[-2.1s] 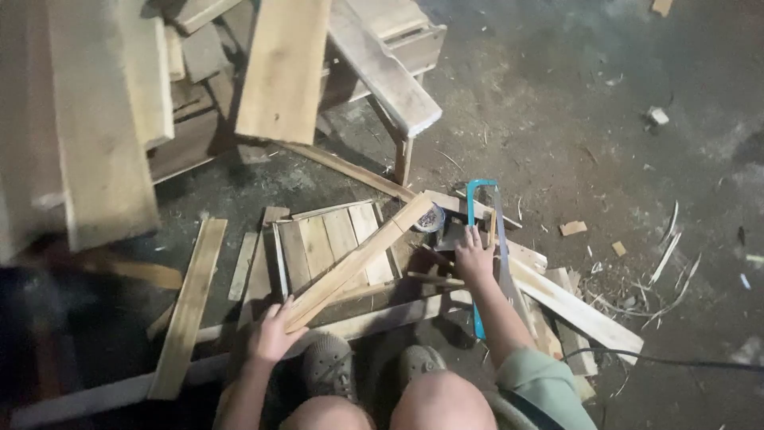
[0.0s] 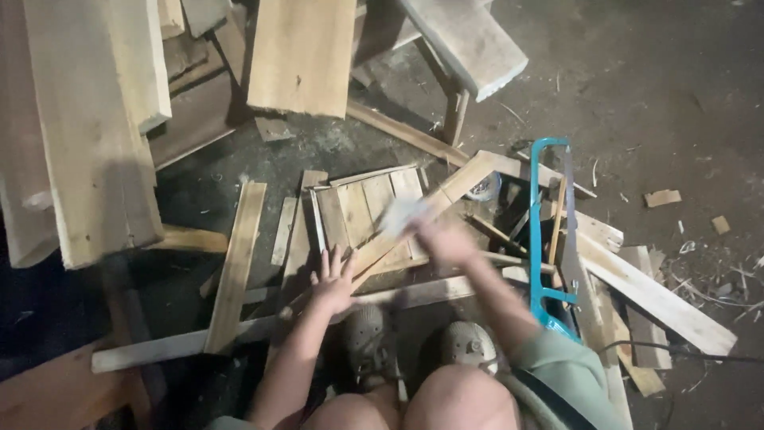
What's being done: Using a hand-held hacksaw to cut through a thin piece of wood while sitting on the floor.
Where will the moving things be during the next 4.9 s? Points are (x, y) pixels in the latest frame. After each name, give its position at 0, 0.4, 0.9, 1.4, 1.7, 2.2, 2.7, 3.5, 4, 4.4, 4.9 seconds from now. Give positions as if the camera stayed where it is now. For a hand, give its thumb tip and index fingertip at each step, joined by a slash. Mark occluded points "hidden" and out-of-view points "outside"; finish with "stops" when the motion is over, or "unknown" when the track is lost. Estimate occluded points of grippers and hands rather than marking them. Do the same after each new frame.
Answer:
teal hacksaw: (549, 239) (549, 239) (549, 239) (561, 250) (563, 242) (565, 316) (491, 199) (485, 200) (459, 180) (479, 207) (504, 240)
flat grey metal square: (402, 216) (382, 247) (478, 244) (469, 237) stops
left hand: (358, 298)/(353, 251) (360, 311)/(354, 252) (360, 296)/(353, 254) (360, 295)/(354, 253) (359, 296)/(352, 254) (358, 295)/(355, 252) (368, 285)/(360, 245) (417, 238)/(410, 210) (413, 240)/(406, 213) (416, 238)/(406, 212) (418, 231)/(407, 207)
right hand: (411, 258)/(408, 228) (406, 262)/(393, 250) (483, 288)/(487, 265) (517, 314)/(546, 313) (526, 311)/(536, 304) (563, 385)/(565, 388) (511, 295)/(510, 294) (512, 291)/(519, 305) (497, 270)/(498, 274) (517, 305)/(517, 297) (544, 338)/(539, 332)

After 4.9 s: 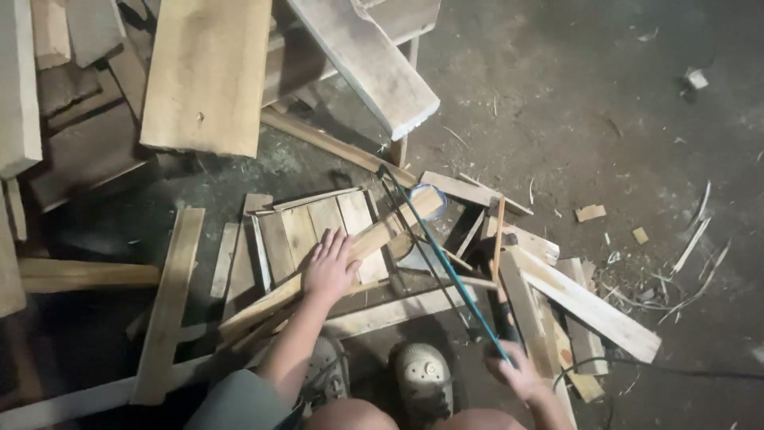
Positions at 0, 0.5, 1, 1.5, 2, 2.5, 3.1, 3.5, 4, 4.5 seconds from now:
teal hacksaw: (446, 265) (427, 240) (404, 204) (420, 247) (434, 271) (426, 249) (413, 221) (412, 227) (436, 268) (402, 210)
right hand: (491, 358)/(487, 352) (467, 331)/(465, 318) (447, 295)/(450, 299) (464, 335)/(463, 325) (475, 365)/(479, 367) (464, 342)/(464, 328) (457, 316)/(456, 316) (456, 317)/(463, 322) (481, 362)/(478, 354) (447, 307)/(447, 305)

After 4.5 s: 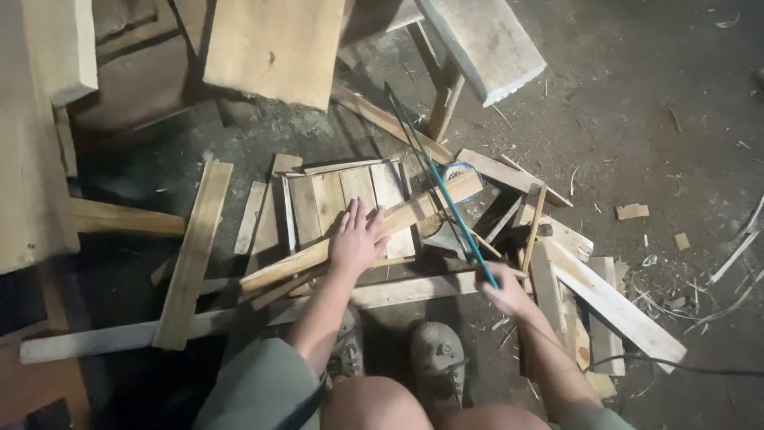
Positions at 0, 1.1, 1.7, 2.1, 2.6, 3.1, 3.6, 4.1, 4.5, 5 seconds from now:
teal hacksaw: (441, 186) (458, 216) (470, 229) (454, 216) (453, 207) (459, 214) (433, 189) (443, 189) (465, 224) (438, 180)
right hand: (476, 291)/(476, 289) (492, 314)/(494, 318) (499, 328)/(501, 336) (491, 310)/(494, 316) (498, 301)/(504, 309) (501, 315)/(502, 321) (472, 284)/(473, 284) (482, 291)/(482, 294) (498, 321)/(502, 326) (475, 283)/(474, 282)

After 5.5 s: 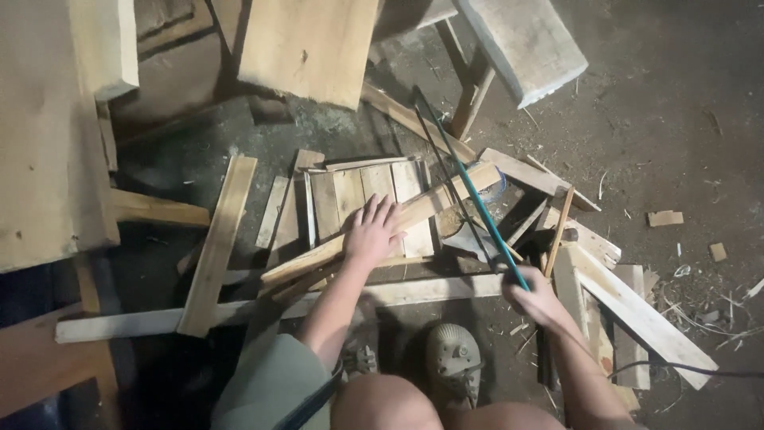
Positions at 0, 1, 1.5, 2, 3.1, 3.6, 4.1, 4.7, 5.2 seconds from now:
teal hacksaw: (470, 190) (478, 212) (483, 231) (483, 235) (444, 184) (471, 227) (473, 244) (467, 223) (450, 191)
right hand: (503, 293)/(504, 295) (527, 313)/(529, 317) (525, 336)/(531, 341) (520, 339)/(530, 346) (485, 287)/(487, 287) (509, 328)/(514, 331) (504, 352)/(503, 335) (508, 334)/(503, 328) (495, 293)/(494, 294)

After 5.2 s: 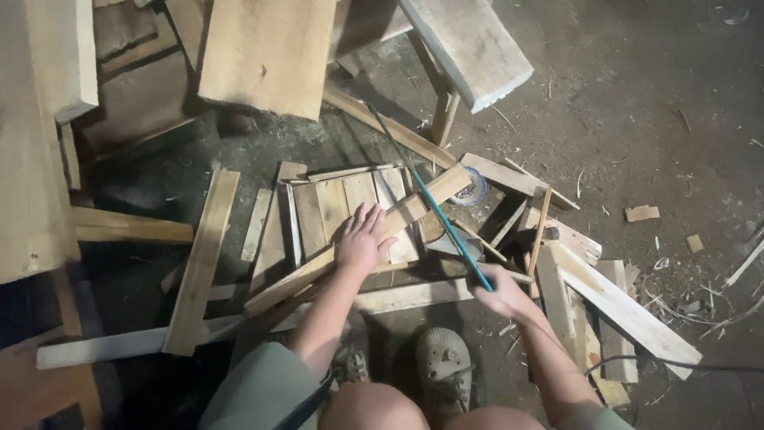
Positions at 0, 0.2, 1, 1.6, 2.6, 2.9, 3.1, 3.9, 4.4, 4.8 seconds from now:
teal hacksaw: (429, 197) (436, 210) (455, 233) (451, 228) (457, 238) (435, 193) (455, 230) (456, 229) (456, 235) (434, 193)
right hand: (478, 295)/(477, 295) (484, 309)/(483, 309) (492, 333)/(494, 339) (487, 329)/(485, 329) (496, 336)/(500, 346) (472, 292)/(472, 293) (490, 330)/(491, 329) (493, 329)/(496, 333) (495, 333)/(494, 335) (474, 289)/(468, 290)

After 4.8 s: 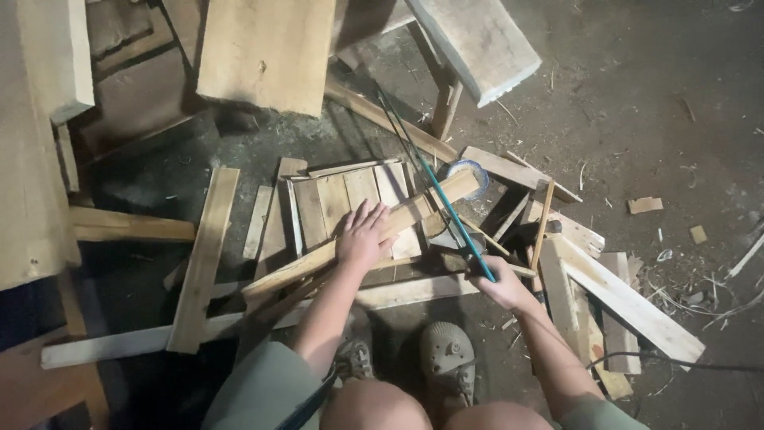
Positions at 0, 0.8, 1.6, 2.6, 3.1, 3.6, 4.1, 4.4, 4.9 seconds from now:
teal hacksaw: (434, 185) (453, 217) (472, 255) (435, 181) (456, 237) (456, 221) (439, 180) (458, 229) (455, 215)
right hand: (475, 282)/(470, 283) (496, 314)/(493, 314) (516, 356)/(510, 339) (471, 277)/(470, 276) (498, 335)/(483, 330) (495, 319)/(489, 308) (475, 277)/(469, 273) (500, 328)/(491, 322) (493, 312)/(486, 309)

